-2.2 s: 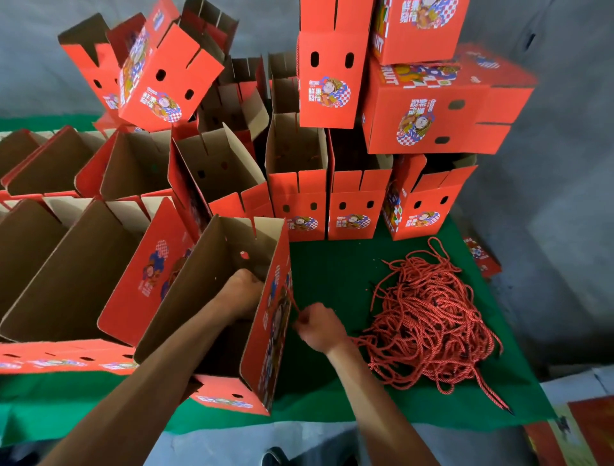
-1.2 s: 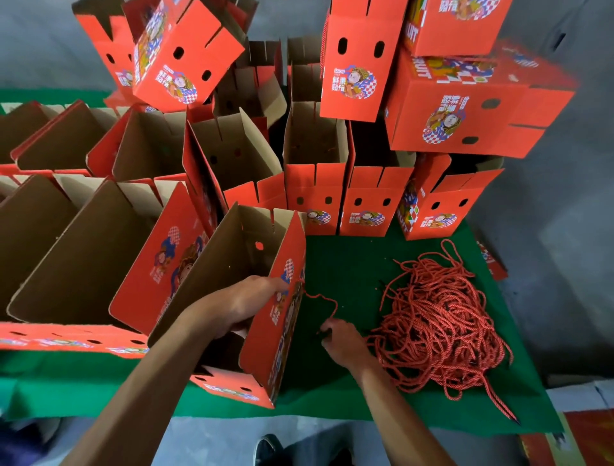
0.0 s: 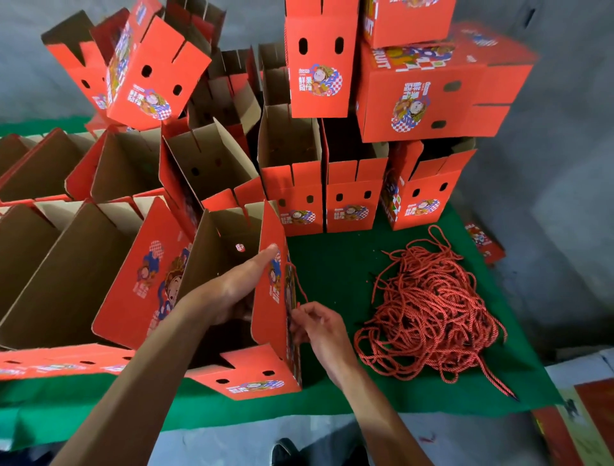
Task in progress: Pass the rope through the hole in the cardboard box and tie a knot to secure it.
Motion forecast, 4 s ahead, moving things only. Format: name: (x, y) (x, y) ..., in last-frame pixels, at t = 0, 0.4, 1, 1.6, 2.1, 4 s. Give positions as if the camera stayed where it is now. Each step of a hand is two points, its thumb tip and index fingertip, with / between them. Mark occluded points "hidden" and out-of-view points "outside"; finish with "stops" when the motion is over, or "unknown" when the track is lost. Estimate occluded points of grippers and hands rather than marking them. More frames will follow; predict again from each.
red cardboard fruit box: (242, 303) (242, 306) (240, 307) (238, 307) (309, 284) (254, 311)
short red rope: hidden hidden hidden hidden (393, 288) (331, 271)
left hand: (276, 243)/(288, 271) (279, 242)/(289, 273) (290, 325)/(290, 318) (196, 262)/(223, 252) (255, 262)/(259, 254) (293, 279)/(293, 277)
right hand: (294, 313)/(293, 322) (294, 318)/(293, 325) (298, 315)/(294, 338) (361, 319)/(361, 331) (394, 283)/(388, 287) (345, 270)/(336, 276)

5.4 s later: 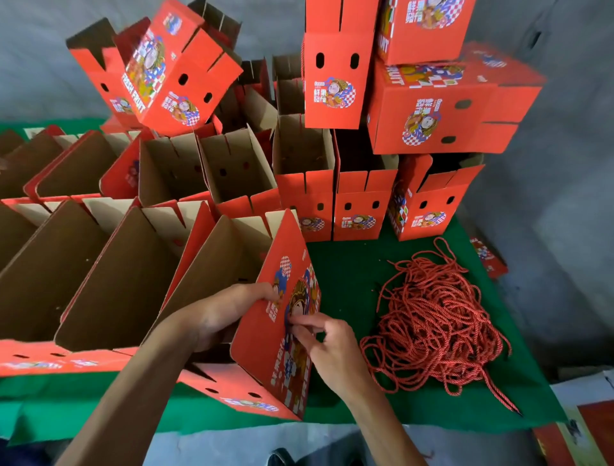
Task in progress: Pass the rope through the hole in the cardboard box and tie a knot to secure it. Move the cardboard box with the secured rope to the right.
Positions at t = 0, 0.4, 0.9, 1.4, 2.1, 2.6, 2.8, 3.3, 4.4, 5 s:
red cardboard fruit box: (248, 317) (254, 316) (263, 311) (314, 295) (352, 264) (373, 257) (390, 226) (429, 36) outside (421, 10)
short red rope: (296, 317) (306, 321) (320, 298) (365, 285) hidden hidden hidden hidden hidden hidden
left hand: (284, 290)/(285, 301) (299, 271)/(302, 295) (309, 326)/(306, 325) (353, 311)/(346, 306) (374, 295)/(367, 300) (405, 236)/(401, 242) (444, 222)/(440, 225) outside outside (228, 213)/(229, 197)
right hand: (297, 325)/(288, 320) (305, 335)/(297, 330) (315, 334)/(307, 333) (359, 317)/(351, 302) (384, 308)/(393, 312) (346, 323)/(358, 294) (357, 305)/(368, 279) (369, 188)/(395, 144) (410, 45)/outside (346, 175)/(343, 156)

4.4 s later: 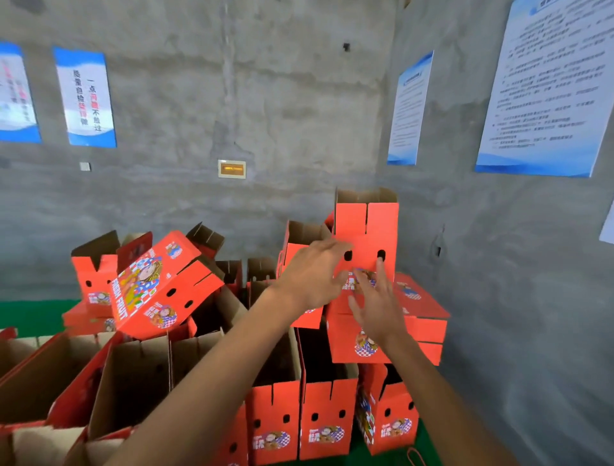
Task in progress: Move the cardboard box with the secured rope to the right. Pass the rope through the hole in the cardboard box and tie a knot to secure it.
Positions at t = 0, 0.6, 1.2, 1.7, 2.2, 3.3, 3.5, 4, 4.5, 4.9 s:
red cardboard fruit box: (365, 252) (358, 278) stops
red cardboard fruit box: (120, 454) (120, 454) outside outside outside outside outside outside outside outside
left hand: (344, 270)/(350, 244) (188, 448)/(193, 423) outside/(192, 451) outside outside/(294, 465) outside outside outside outside outside
right hand: (353, 296)/(357, 269) (312, 393)/(308, 371) outside/(285, 458) outside outside outside outside outside outside outside

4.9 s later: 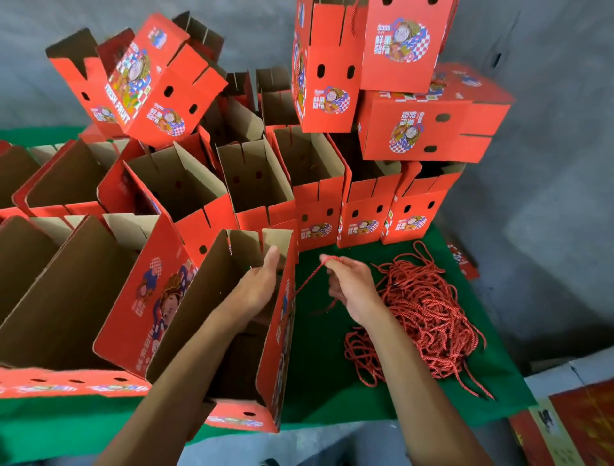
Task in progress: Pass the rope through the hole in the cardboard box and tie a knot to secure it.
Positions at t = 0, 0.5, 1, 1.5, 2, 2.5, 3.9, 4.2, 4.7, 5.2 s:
red cardboard fruit box: (232, 329) (234, 331) (231, 330) (233, 323) (236, 322) (249, 311) (271, 311) (285, 285) (267, 301) (274, 308)
short red rope: (319, 269) (320, 322) (312, 317) (295, 312) (299, 307) (303, 299) hidden hidden hidden hidden
short red rope: hidden hidden hidden hidden hidden hidden hidden (397, 280) (344, 312) (332, 288)
left hand: (279, 245)/(293, 280) (285, 281)/(285, 297) (276, 316)/(280, 327) (267, 301)/(270, 309) (272, 295)/(275, 304) (288, 279)/(306, 307) (221, 292)/(229, 287) (284, 285)/(288, 279) (320, 281)/(332, 279) (322, 264)/(326, 271)
right hand: (324, 260)/(327, 272) (331, 318)/(336, 321) (296, 339)/(301, 341) (291, 328)/(288, 330) (295, 331)/(290, 335) (307, 324)/(301, 326) (327, 280)/(326, 280) (393, 274)/(389, 275) (333, 312)/(331, 308) (327, 285)/(322, 293)

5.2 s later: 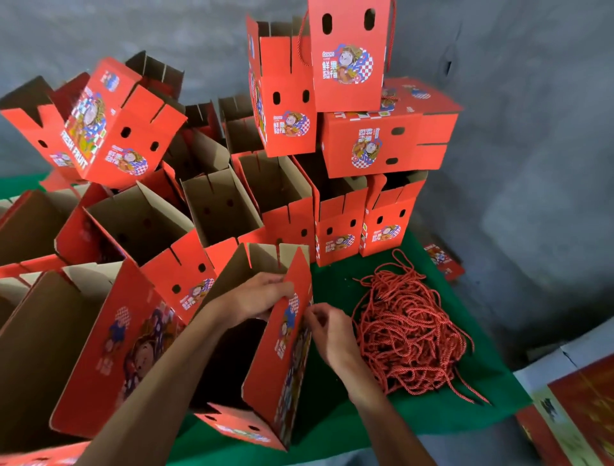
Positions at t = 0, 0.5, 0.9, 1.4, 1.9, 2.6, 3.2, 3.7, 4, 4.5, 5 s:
red cardboard fruit box: (251, 344) (244, 340) (247, 342) (245, 338) (242, 336) (240, 338) (246, 337) (245, 337) (243, 335) (240, 336) (234, 334)
short red rope: (312, 312) (308, 311) (332, 319) (328, 349) (328, 355) (298, 348) (307, 330) (305, 330) (305, 331) (297, 340) (292, 333)
left hand: (297, 291)/(302, 297) (296, 311)/(292, 315) (273, 290)/(290, 317) (279, 333)/(282, 344) (269, 324)/(274, 341) (263, 326)/(270, 339) (270, 322)/(279, 340) (266, 316)/(285, 351) (286, 352)/(283, 346) (285, 357)/(280, 340) (287, 347)/(289, 344)
right hand: (307, 310)/(303, 318) (302, 312)/(298, 313) (323, 335)/(320, 355) (343, 357)/(348, 351) (329, 393)/(338, 398) (300, 362)/(300, 357) (297, 354)/(294, 362) (294, 359)/(289, 365) (291, 357)/(287, 362) (282, 367)/(281, 366) (286, 360)/(283, 368)

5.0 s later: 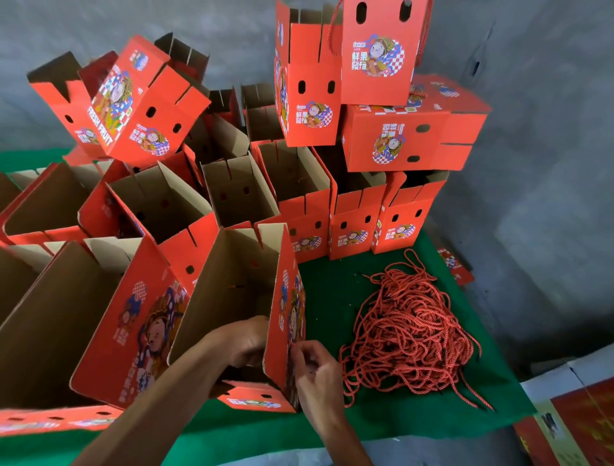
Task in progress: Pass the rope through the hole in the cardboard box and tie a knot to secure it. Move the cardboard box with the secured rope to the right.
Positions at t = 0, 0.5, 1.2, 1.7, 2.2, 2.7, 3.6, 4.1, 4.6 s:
red cardboard fruit box: (245, 317) (246, 317) (246, 319) (249, 319) (251, 320) (247, 319) (265, 306) (282, 296) (272, 318)
short red rope: (301, 322) (302, 306) (298, 307) (295, 305) (293, 305) (293, 303) hidden hidden hidden
left hand: (296, 334)/(297, 332) (293, 342)/(298, 354) (279, 332)/(288, 335) (284, 334)/(289, 338) (283, 332)/(291, 335) (280, 329)/(287, 330) (260, 376)/(253, 341) (311, 319)/(291, 332) (376, 264)/(364, 285)
right hand: (294, 347)/(290, 354) (299, 339)/(293, 336) (296, 340)/(292, 340) (296, 341)/(291, 338) (294, 342)/(289, 340) (296, 340)/(288, 338) (306, 348)/(315, 341) (318, 378)/(312, 360) (351, 375)/(338, 354)

